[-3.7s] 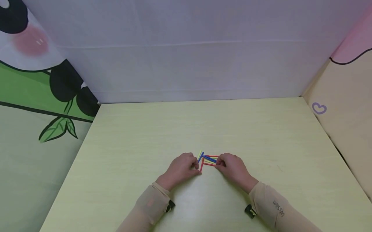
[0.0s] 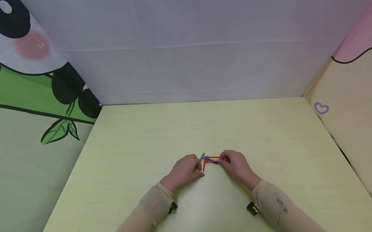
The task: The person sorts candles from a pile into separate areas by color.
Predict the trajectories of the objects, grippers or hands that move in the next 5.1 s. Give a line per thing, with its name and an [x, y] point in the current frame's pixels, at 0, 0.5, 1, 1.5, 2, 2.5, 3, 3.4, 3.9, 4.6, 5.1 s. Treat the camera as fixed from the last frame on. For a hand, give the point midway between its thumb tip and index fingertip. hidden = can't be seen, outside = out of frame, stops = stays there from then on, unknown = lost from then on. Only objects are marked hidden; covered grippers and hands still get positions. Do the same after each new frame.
red candle: [212, 162] [212, 161] [212, 160] [213, 159] [213, 156] [214, 154] [214, 154] [213, 153] [212, 153] [212, 149] [213, 149]

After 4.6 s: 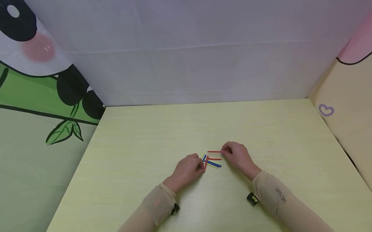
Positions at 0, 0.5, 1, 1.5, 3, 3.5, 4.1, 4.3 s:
red candle: [214, 151] [215, 151] [215, 150] [214, 148] [212, 142] stops
red candle: [206, 163] [207, 162] [207, 163] [207, 162] [209, 168] stops
right hand: [216, 152] [216, 151] [216, 149] [215, 147] [213, 142] stops

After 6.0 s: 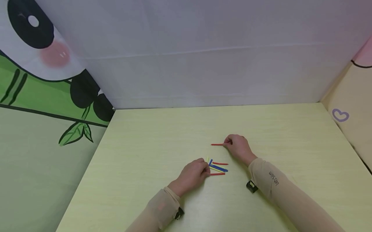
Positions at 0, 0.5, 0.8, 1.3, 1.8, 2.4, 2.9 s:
red candle: [217, 174] [217, 174] [217, 173] [219, 169] [221, 162] [220, 159] [212, 169]
left hand: [204, 174] [204, 173] [205, 172] [207, 167] [208, 162] [207, 159] [199, 167]
right hand: [218, 144] [219, 144] [220, 144] [221, 142] [223, 141] [225, 145] [221, 160]

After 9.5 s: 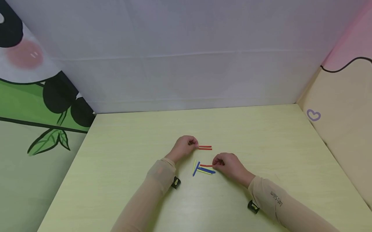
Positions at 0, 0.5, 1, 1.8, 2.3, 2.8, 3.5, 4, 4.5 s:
red candle: [207, 166] [210, 158] [207, 166] [204, 171] [204, 169] [205, 168] [205, 166] [203, 170] [202, 168]
left hand: [193, 146] [195, 141] [192, 146] [190, 151] [190, 151] [191, 151] [190, 155] [188, 168] [188, 173]
right hand: [208, 166] [210, 159] [207, 166] [204, 172] [204, 170] [205, 169] [205, 167] [203, 171] [202, 169]

